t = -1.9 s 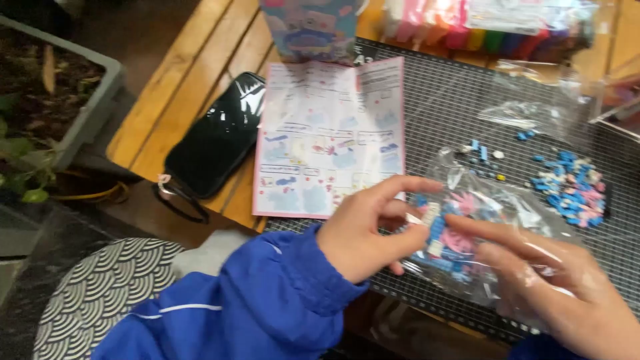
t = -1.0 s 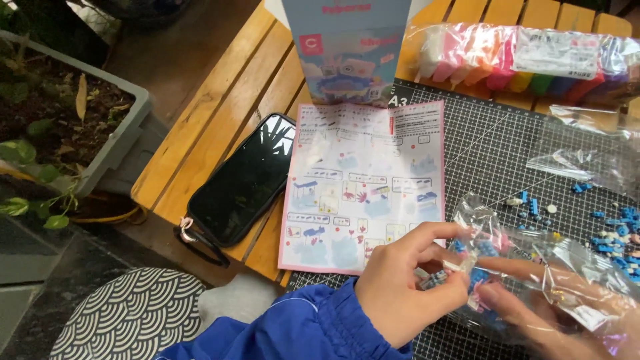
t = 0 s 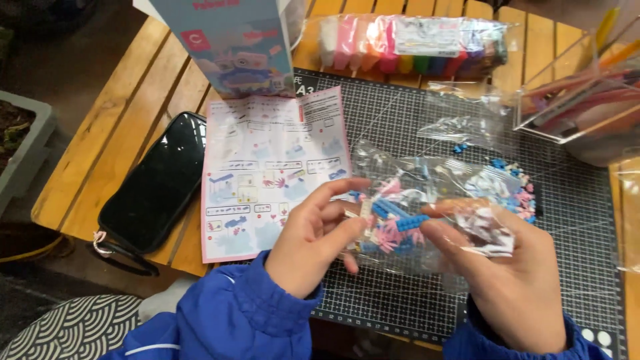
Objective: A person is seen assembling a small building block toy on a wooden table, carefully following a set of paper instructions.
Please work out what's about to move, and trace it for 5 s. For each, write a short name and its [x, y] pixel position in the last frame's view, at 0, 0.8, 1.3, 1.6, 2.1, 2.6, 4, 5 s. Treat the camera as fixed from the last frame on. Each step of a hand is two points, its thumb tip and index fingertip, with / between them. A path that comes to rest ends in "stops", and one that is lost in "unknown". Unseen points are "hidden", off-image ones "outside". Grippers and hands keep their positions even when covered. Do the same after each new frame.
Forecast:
clear plastic bag of bricks: [430, 215] [417, 234] [406, 242] [405, 236] [412, 222] [420, 234] [404, 177] [389, 170]
short blue brick plate: [411, 222] [402, 247] [393, 260] [403, 260] [491, 209] [490, 226] [390, 214] [369, 206]
second blue brick plate: hidden hidden hidden hidden [491, 214] [487, 231] [390, 219] [371, 209]
left hand: [368, 217]/[369, 180] [380, 241]/[379, 212] [370, 228]/[382, 198] [370, 223]/[379, 198] [359, 214]/[365, 194] [356, 237]/[377, 182] [383, 233]/[389, 221] [348, 204]/[353, 202]
right hand: [428, 228]/[431, 220] [417, 244]/[402, 229] [406, 262]/[390, 236] [417, 261]/[414, 246] [500, 213]/[513, 210] [501, 226]/[512, 210] [394, 224]/[407, 202] [386, 220]/[397, 232]

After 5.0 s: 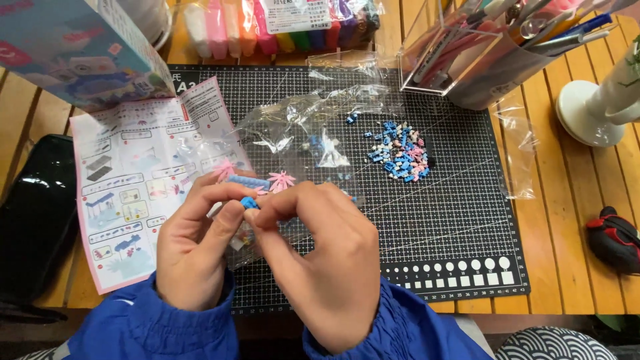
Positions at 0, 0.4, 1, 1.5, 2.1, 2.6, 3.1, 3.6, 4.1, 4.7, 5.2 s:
clear plastic bag of bricks: [275, 160] [268, 155] [252, 151] [250, 146] [212, 148] [270, 301] [318, 350] [361, 350] [350, 350] [380, 344] [371, 327]
short blue brick plate: [249, 203] [237, 201] [232, 202] [214, 206] [185, 249] [306, 161] [249, 240] [298, 285] [302, 286] [292, 269] [286, 220]
second blue brick plate: [252, 206] [242, 204] [235, 205] [215, 209] [187, 247] [300, 161] [253, 241] [304, 284] [308, 284] [325, 261] [315, 232]
left hand: [237, 205]/[246, 200] [228, 201]/[237, 196] [216, 199]/[227, 194] [203, 206]/[215, 195] [158, 202]/[167, 166] [272, 264]/[282, 211] [259, 267]/[256, 222] [297, 303]/[313, 257] [299, 304]/[317, 259] [294, 287]/[305, 245] [299, 265]/[305, 223]
right hand: [257, 215]/[265, 226] [240, 206]/[263, 246] [238, 207]/[242, 200] [218, 215]/[235, 225] [204, 245]/[203, 228] [311, 168]/[302, 169] [255, 245]/[267, 254] [308, 287]/[301, 294] [315, 296]/[302, 299] [323, 276]/[313, 268] [312, 244]/[307, 252]

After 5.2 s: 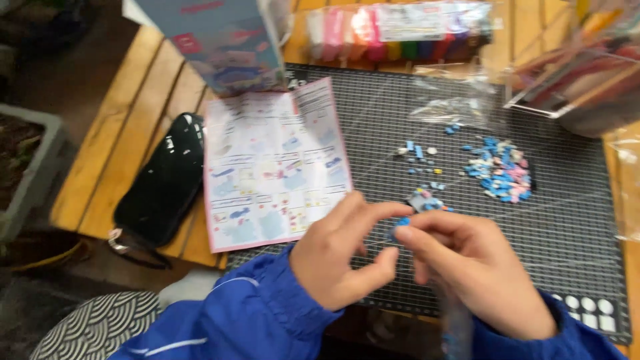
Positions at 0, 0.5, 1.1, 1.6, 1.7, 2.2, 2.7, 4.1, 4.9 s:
clear plastic bag of bricks: [455, 325] [467, 306] [478, 292] [504, 309] [519, 313] [495, 253] [473, 264] [458, 298] [529, 302]
short blue brick plate: [379, 207] [369, 181] [379, 179] [388, 167] [394, 171] stops
second blue brick plate: [403, 224] hidden hidden hidden hidden hidden hidden hidden [516, 299]
left hand: [392, 250]/[405, 211] [371, 195]/[367, 172] [385, 193]/[371, 174] [377, 179]/[380, 168] [371, 178]/[380, 158] [387, 221]/[421, 197] [441, 260]/[476, 244] [462, 256]/[496, 224] [516, 304]/[507, 279]
right hand: [401, 235]/[391, 242] [434, 220]/[409, 213] [478, 217]/[447, 207] [521, 205]/[479, 194] [547, 197]/[501, 190] outside/[556, 180] [513, 237]/[517, 229] [514, 277]/[467, 250] [490, 298]/[484, 255]

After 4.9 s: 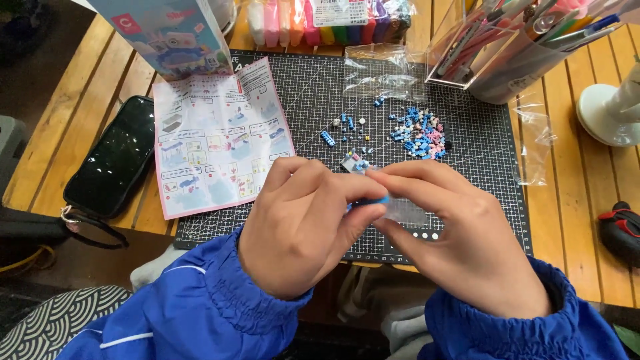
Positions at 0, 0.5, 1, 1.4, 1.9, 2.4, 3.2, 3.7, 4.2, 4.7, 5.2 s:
clear plastic bag of bricks: [405, 215] [370, 202] [396, 170] [392, 180] [413, 203] [419, 219] [382, 214] [375, 205] [372, 202] [377, 207] [388, 228]
second blue brick plate: [378, 200] [287, 145] hidden hidden hidden hidden hidden hidden hidden hidden hidden
long blue brick plate: hidden hidden hidden hidden hidden hidden [436, 215] [499, 203] [481, 242] [443, 246] [373, 265]
left hand: [378, 204]/[371, 185] [273, 152]/[281, 140] [307, 175]/[331, 157] [327, 178]/[341, 193] [332, 187]/[359, 191] [333, 190]/[359, 194] [319, 182]/[343, 194] [303, 172]/[329, 184] [302, 171]/[327, 185] [308, 176]/[333, 188] [334, 197]/[356, 205]
right hand: [381, 219]/[369, 181] [427, 175]/[423, 181] [468, 164]/[457, 162] [490, 162]/[449, 163] [360, 198]/[350, 182] [351, 202]/[348, 191] [457, 223]/[453, 207] [522, 212]/[514, 197] [508, 245]/[492, 229] [467, 254]/[458, 241] [405, 235]/[392, 218]

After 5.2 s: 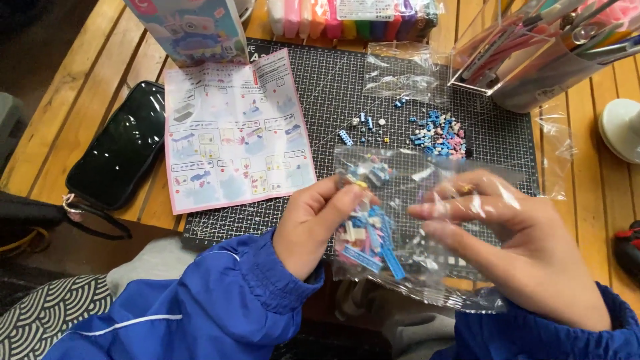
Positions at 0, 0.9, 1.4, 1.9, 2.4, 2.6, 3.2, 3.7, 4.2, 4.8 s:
clear plastic bag of bricks: [410, 225] [358, 221] [340, 215] [301, 145] [274, 141] [283, 136] [498, 167] [513, 161] [378, 124] [378, 124]
long blue brick plate: [393, 263] [386, 249] [386, 247] [317, 198] [265, 161] [275, 157] hidden hidden hidden hidden
pink-edged instruction sheet: [238, 132] [238, 132] [238, 132] [238, 132] [238, 132] [238, 132] [238, 132] [238, 132] [238, 132] [247, 141]
left hand: [356, 190]/[376, 200] [348, 187]/[326, 223] [347, 187]/[338, 217] [245, 142]/[272, 150] [219, 138]/[247, 143] [228, 136]/[257, 140] [380, 216]/[382, 172] [358, 236]/[381, 220] [177, 150]/[168, 135] [193, 161]/[146, 112]
right hand: [429, 234]/[415, 215] [369, 216]/[368, 202] [364, 206]/[368, 197] [418, 145]/[419, 145] [400, 126]/[403, 125] [411, 119]/[410, 113] [520, 184]/[530, 157] [524, 170]/[563, 148] [427, 154]/[433, 131] [235, 224]/[240, 172]

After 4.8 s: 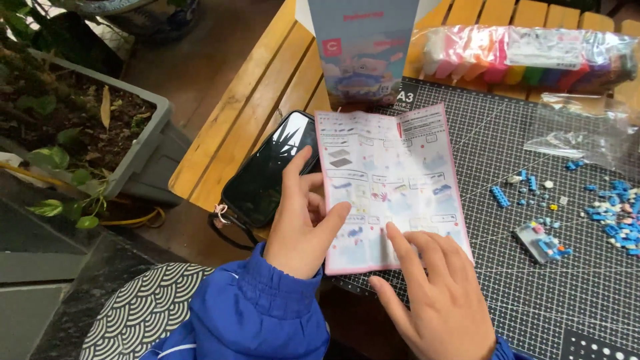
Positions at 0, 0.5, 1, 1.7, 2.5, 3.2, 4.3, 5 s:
pink-edged instruction sheet: [390, 190] [430, 189] [422, 200] [403, 200] [401, 201] [414, 199] [386, 195] [412, 206]
partly built block model on gray base: [540, 242] [540, 242] [540, 242] [540, 242] [540, 242] [540, 242] [531, 245] [477, 293]
left hand: [344, 206]/[308, 151] [361, 233]/[360, 168] [366, 242]/[365, 173] [367, 246]/[362, 180] [367, 243]/[362, 186] [358, 247]/[373, 172] [329, 209]/[336, 159] [347, 236]/[359, 168]
right hand: [373, 279]/[391, 227] [375, 293]/[405, 242] [394, 287]/[410, 244] [415, 307]/[406, 244] [399, 302]/[405, 239] [381, 293]/[409, 234] [529, 269]/[558, 251] [482, 316]/[499, 287]

